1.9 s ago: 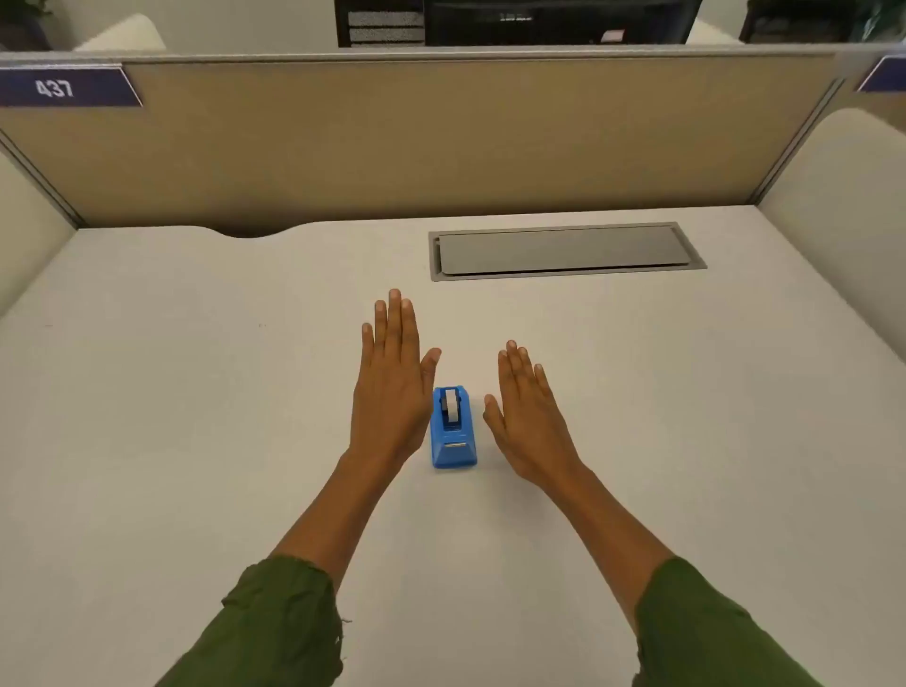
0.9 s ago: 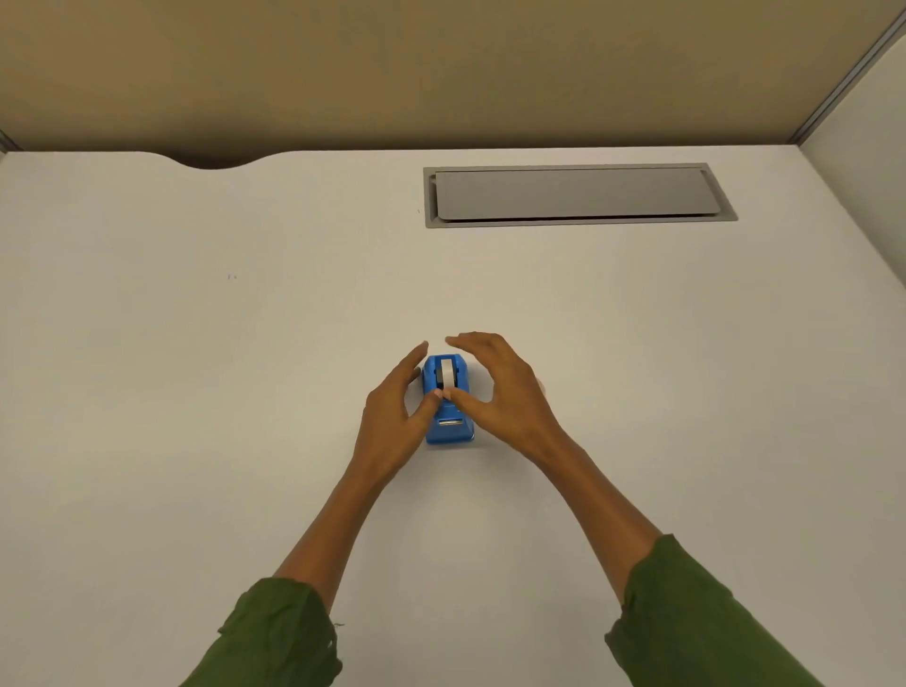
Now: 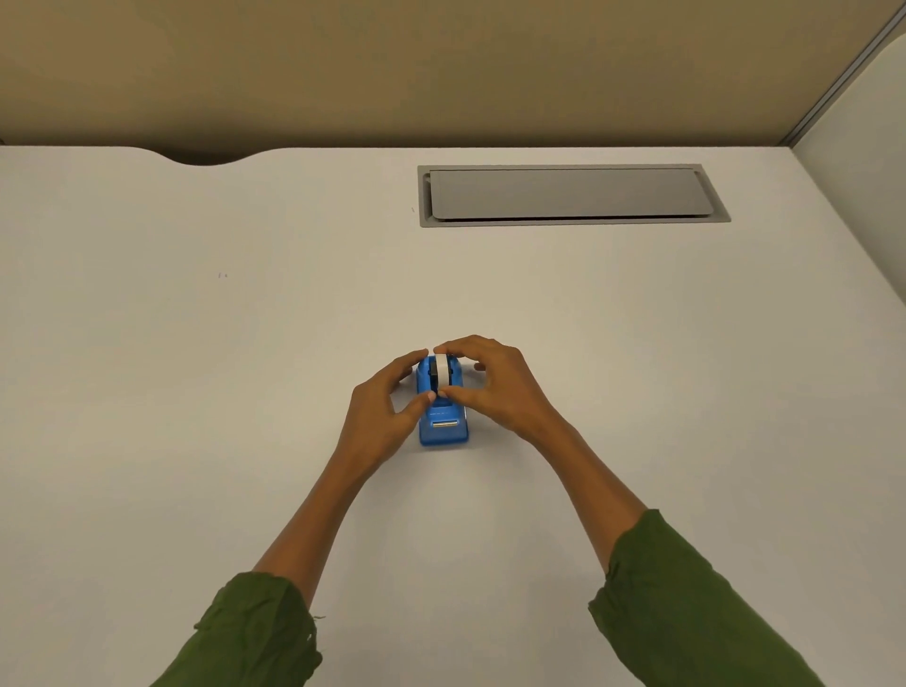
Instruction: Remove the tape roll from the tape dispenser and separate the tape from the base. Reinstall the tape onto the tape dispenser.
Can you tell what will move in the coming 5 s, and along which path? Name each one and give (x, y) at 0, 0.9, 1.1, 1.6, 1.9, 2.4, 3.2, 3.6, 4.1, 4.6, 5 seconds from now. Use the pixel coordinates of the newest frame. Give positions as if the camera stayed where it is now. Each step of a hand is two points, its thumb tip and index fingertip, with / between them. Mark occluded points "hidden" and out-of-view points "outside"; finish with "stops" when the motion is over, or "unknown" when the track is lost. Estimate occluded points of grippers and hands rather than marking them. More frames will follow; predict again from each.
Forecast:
small white tape roll: (443, 371) (458, 361) (471, 366) (489, 375) (523, 353) (483, 328) stops
black plastic tape spindle: (435, 374) (449, 360) (458, 363) (460, 365) (459, 364) (451, 367) (461, 354) (458, 359) (477, 361) (491, 368) (478, 376)
larger clear tape roll: hidden hidden hidden (519, 401) (519, 401) (519, 401) (519, 401) (530, 358) (494, 367) (478, 368) (463, 377)
left hand: (433, 391)/(422, 350) (446, 375)/(448, 342) (457, 382)/(459, 356) (456, 382)/(456, 356) (457, 381)/(454, 356) (450, 380)/(446, 361) (462, 368)/(457, 343) (458, 374)/(455, 345) (473, 375)/(473, 345) (462, 374)/(471, 354) (456, 387)/(463, 363)
right hand: (440, 389)/(440, 349) (456, 389)/(455, 326) (463, 393)/(465, 338) (478, 400)/(483, 348) (504, 366)/(525, 328) (474, 344)/(484, 310) (508, 431)/(501, 371) (525, 382)/(529, 336) (493, 396)/(491, 337) (479, 396)/(483, 341) (465, 411)/(471, 348)

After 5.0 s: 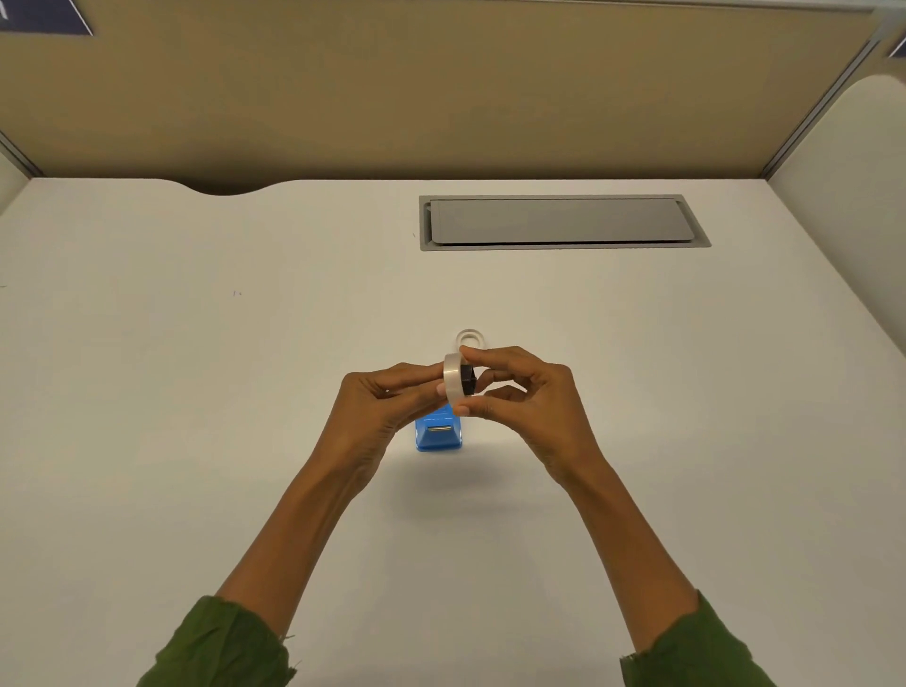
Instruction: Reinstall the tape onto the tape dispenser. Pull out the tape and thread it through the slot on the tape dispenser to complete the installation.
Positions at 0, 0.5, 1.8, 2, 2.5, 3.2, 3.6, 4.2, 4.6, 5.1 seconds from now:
black plastic tape spindle: (467, 378) (460, 375) (440, 352) (441, 358) (429, 347) (440, 381) (441, 377) (440, 380) (429, 384) (429, 384)
larger clear tape roll: (453, 378) (448, 376) (448, 355) (453, 359) (438, 349) (432, 383) (434, 379) (433, 381) (438, 386) (437, 387)
left hand: (446, 386)/(454, 367) (440, 387)/(437, 359) (437, 361)/(435, 339) (440, 369)/(439, 347) (429, 357)/(430, 335) (424, 385)/(408, 340) (428, 382)/(415, 346) (422, 389)/(416, 368) (419, 388)/(414, 363) (423, 397)/(418, 357)
right hand: (455, 409)/(461, 353) (460, 401)/(457, 355) (452, 361)/(456, 338) (458, 364)/(457, 333) (443, 350)/(442, 319) (436, 386)/(439, 331) (442, 385)/(443, 337) (444, 393)/(439, 336) (452, 387)/(452, 346) (433, 398)/(431, 369)

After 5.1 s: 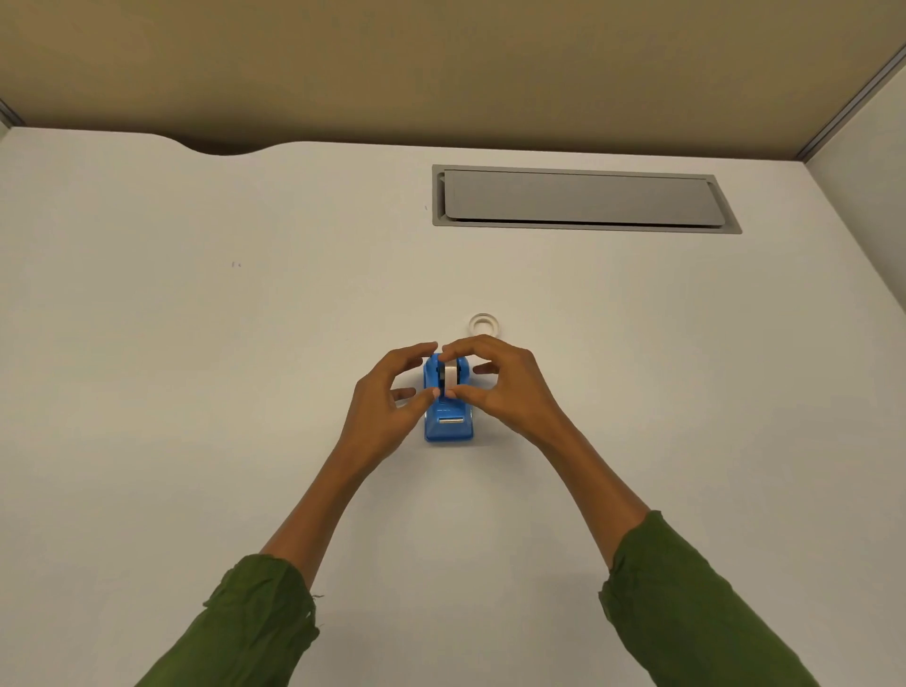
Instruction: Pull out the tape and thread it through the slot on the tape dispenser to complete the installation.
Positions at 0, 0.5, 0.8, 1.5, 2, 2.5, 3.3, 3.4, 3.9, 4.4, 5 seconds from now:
left hand: (435, 387)/(431, 344) (452, 379)/(442, 348) (452, 377)/(441, 347) (450, 379)/(442, 350) (452, 376)/(442, 349) (454, 380)/(433, 342) stops
right hand: (445, 389)/(444, 357) (451, 361)/(449, 346) (452, 362)/(450, 347) (457, 352)/(455, 346) (453, 360)/(452, 356) (456, 345)/(453, 347) stops

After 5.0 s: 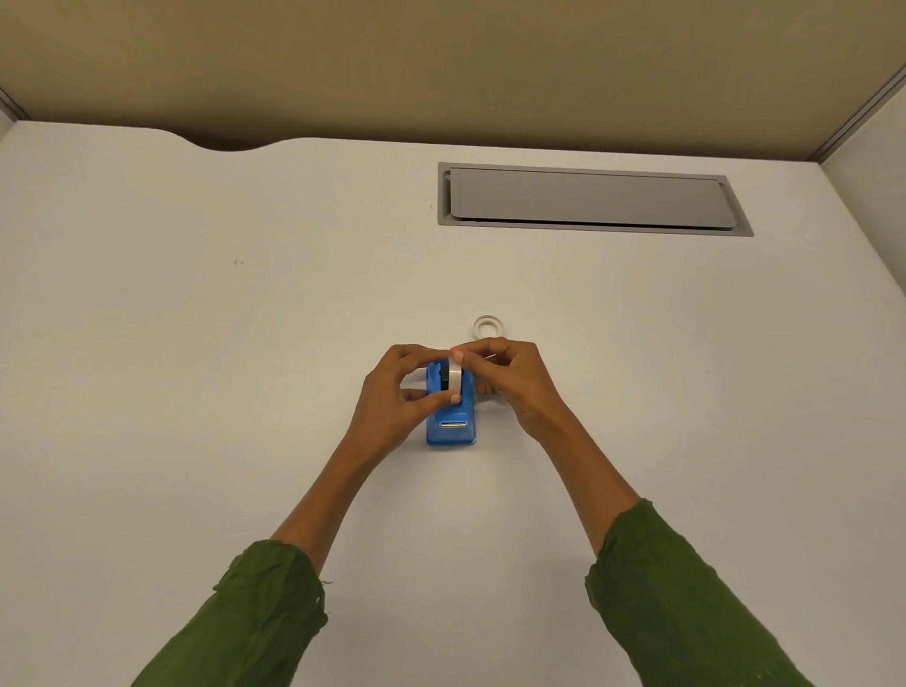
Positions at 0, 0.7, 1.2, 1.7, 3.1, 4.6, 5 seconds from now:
right hand: (457, 353)/(455, 352) (461, 356)/(456, 352) (456, 362)/(456, 355) (457, 378)/(456, 360) (464, 372)/(459, 357) (457, 363)/(460, 358) (467, 355)/(461, 353)

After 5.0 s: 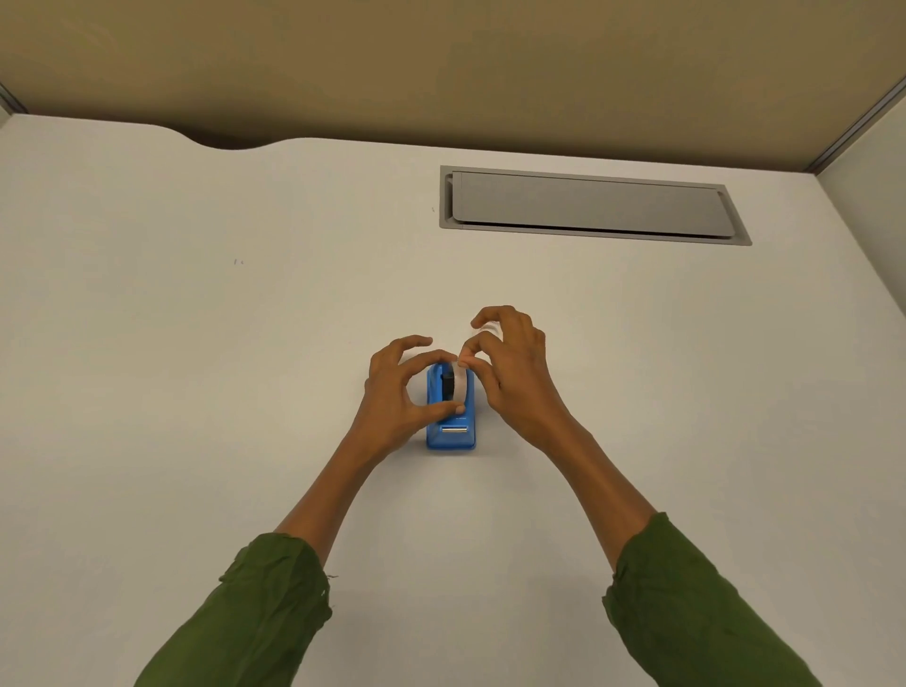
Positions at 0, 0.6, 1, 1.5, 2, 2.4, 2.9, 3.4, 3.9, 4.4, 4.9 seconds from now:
left hand: (460, 402)/(445, 354) (457, 393)/(452, 345) (450, 395)/(459, 355) (460, 404)/(460, 357) (452, 437)/(459, 362) (467, 443)/(453, 354) stops
right hand: (470, 359)/(464, 357) (461, 377)/(459, 385) (464, 395)/(463, 402) (467, 393)/(464, 397) (469, 406)/(462, 408) (470, 406)/(467, 410) (468, 415)/(467, 422) (463, 435)/(469, 430) (459, 434)/(465, 414) (464, 429)/(466, 422) (461, 440)/(469, 425)

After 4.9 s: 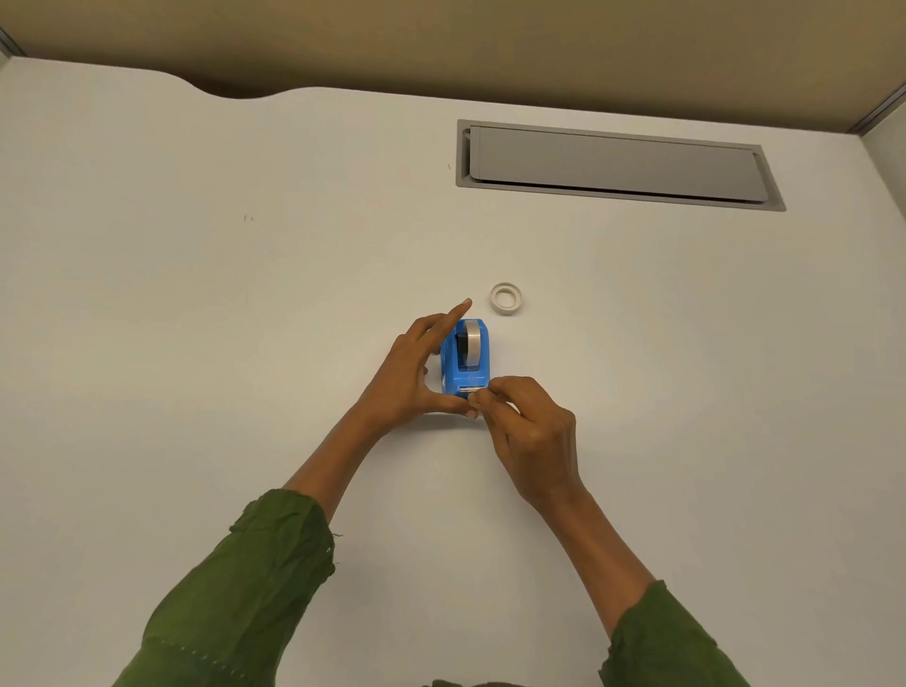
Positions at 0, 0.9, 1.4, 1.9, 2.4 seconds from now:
left hand: (481, 404)/(463, 303) (479, 409)/(456, 295) (479, 395)/(442, 299) (474, 395)/(440, 306) (475, 394)/(446, 309)
right hand: (476, 403)/(484, 388) (510, 406)/(515, 390) (482, 349)/(482, 313) (471, 346)/(475, 314) (471, 344)/(481, 306)

